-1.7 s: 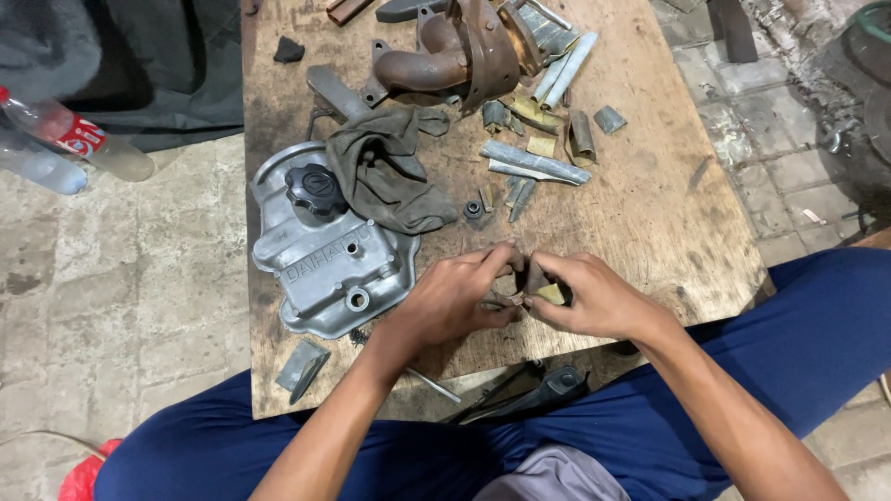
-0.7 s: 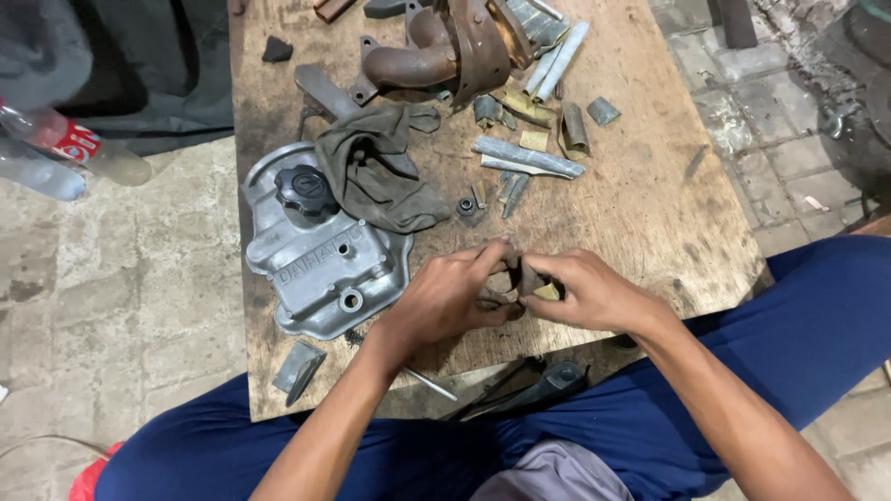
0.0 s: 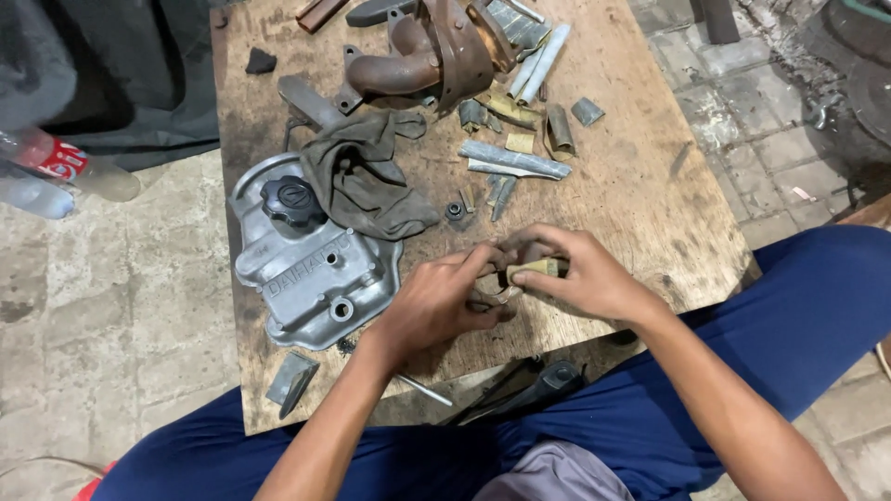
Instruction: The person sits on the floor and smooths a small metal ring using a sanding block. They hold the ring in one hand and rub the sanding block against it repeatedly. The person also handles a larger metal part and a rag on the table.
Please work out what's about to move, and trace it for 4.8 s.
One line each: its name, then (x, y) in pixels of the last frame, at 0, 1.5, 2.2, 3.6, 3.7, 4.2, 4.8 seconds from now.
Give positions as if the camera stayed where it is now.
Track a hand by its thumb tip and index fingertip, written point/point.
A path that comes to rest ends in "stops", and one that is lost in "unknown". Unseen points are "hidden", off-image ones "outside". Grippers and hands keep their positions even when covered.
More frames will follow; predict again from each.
folded sandpaper sanding block: (533, 270) (528, 295) (529, 292) (524, 290) (525, 290) (541, 273) (531, 293)
right hand: (514, 273)/(505, 254) (517, 307)/(518, 294) (513, 306)/(520, 293) (511, 298)/(513, 289) (512, 306)/(517, 294) (524, 283)/(520, 275) (518, 307)/(531, 298)

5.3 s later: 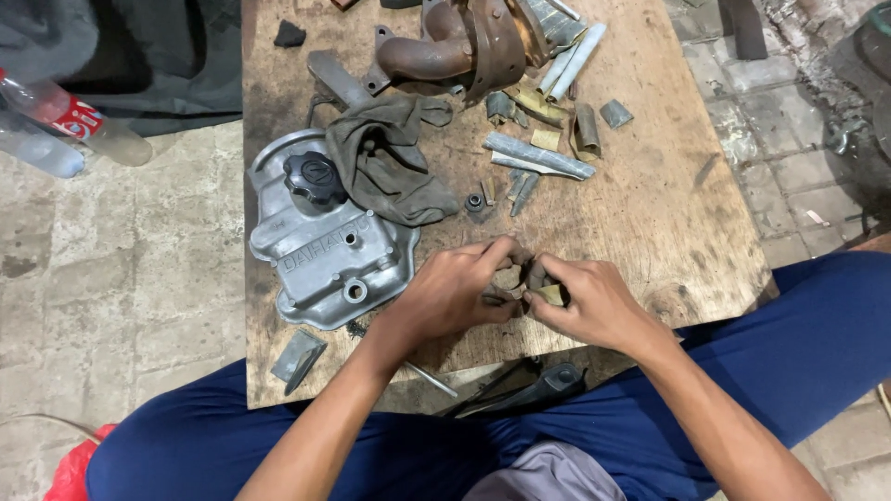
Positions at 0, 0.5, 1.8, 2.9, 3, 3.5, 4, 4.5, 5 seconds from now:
folded sandpaper sanding block: (546, 289) (546, 291) (544, 285) (559, 276) (558, 277) (545, 288) stops

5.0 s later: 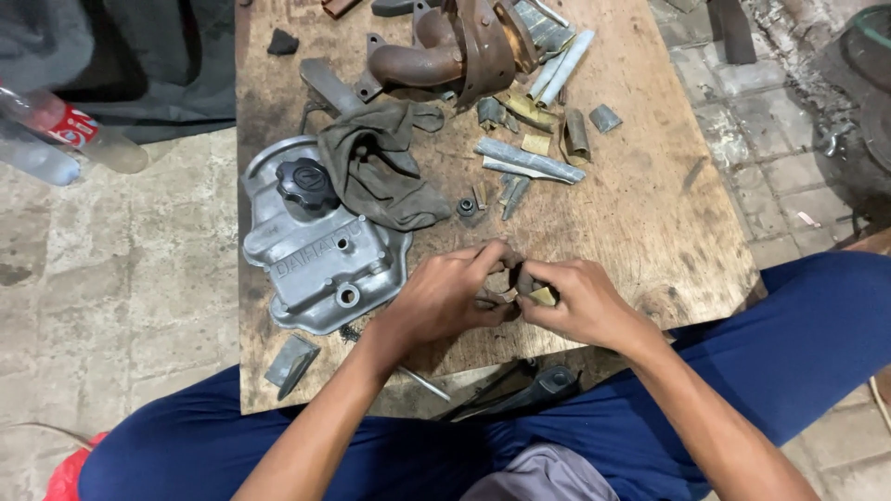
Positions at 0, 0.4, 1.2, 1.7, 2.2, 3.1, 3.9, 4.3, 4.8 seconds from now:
folded sandpaper sanding block: (537, 292) (539, 289) (562, 260) (552, 285) (551, 278) (540, 280) (539, 274) (543, 274) (573, 244)
right hand: (520, 305)/(538, 301) (520, 303)/(538, 296) (537, 261)/(540, 260) (541, 292)/(531, 285) (531, 292)/(532, 284) (521, 297)/(527, 287) (519, 294)/(523, 283) (527, 294)/(533, 284) (548, 268)/(560, 260)

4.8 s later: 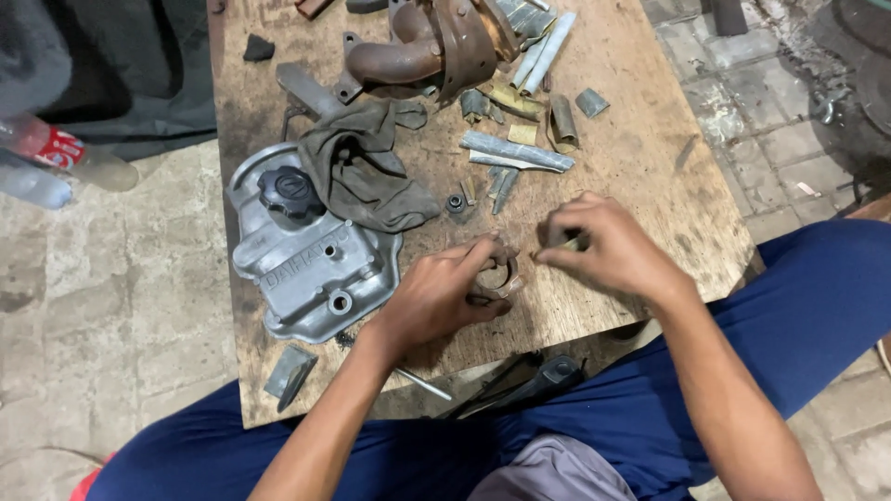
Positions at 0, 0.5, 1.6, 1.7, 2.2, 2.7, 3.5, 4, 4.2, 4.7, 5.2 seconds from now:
folded sandpaper sanding block: (561, 239) (543, 260) (535, 257) (535, 255) (534, 254) (535, 255) (535, 247) stops
left hand: (495, 309)/(495, 265) (503, 304)/(510, 233) (510, 293)/(505, 225) stops
right hand: (537, 265)/(549, 256) (532, 269)/(524, 255) (524, 274)/(513, 265) (524, 273)/(514, 264) (523, 270)/(513, 264) (520, 270)/(511, 265) (524, 263)/(516, 257) (522, 267)/(514, 265) (522, 264)/(517, 260) (520, 267)/(512, 264) (521, 270)/(512, 266)

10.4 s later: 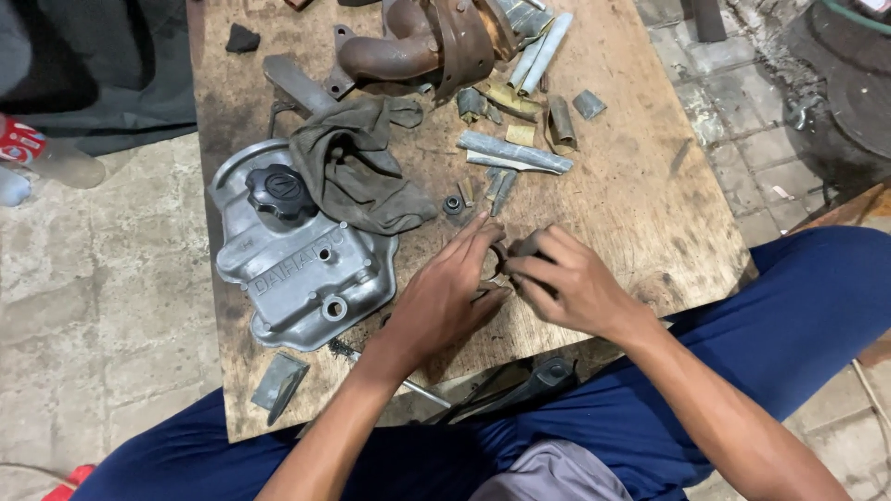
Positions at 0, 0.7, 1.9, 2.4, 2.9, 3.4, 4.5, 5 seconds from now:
folded sandpaper sanding block: (523, 253) (527, 247) (550, 237) (533, 256) (527, 258) (523, 259) (529, 263) (531, 263)
right hand: (516, 269)/(512, 264) (518, 266)/(514, 260) (540, 249)/(534, 243) (523, 267)/(515, 258) (519, 277)/(508, 263) (516, 273)/(503, 263) (518, 276)/(507, 272) (520, 273)/(511, 270)

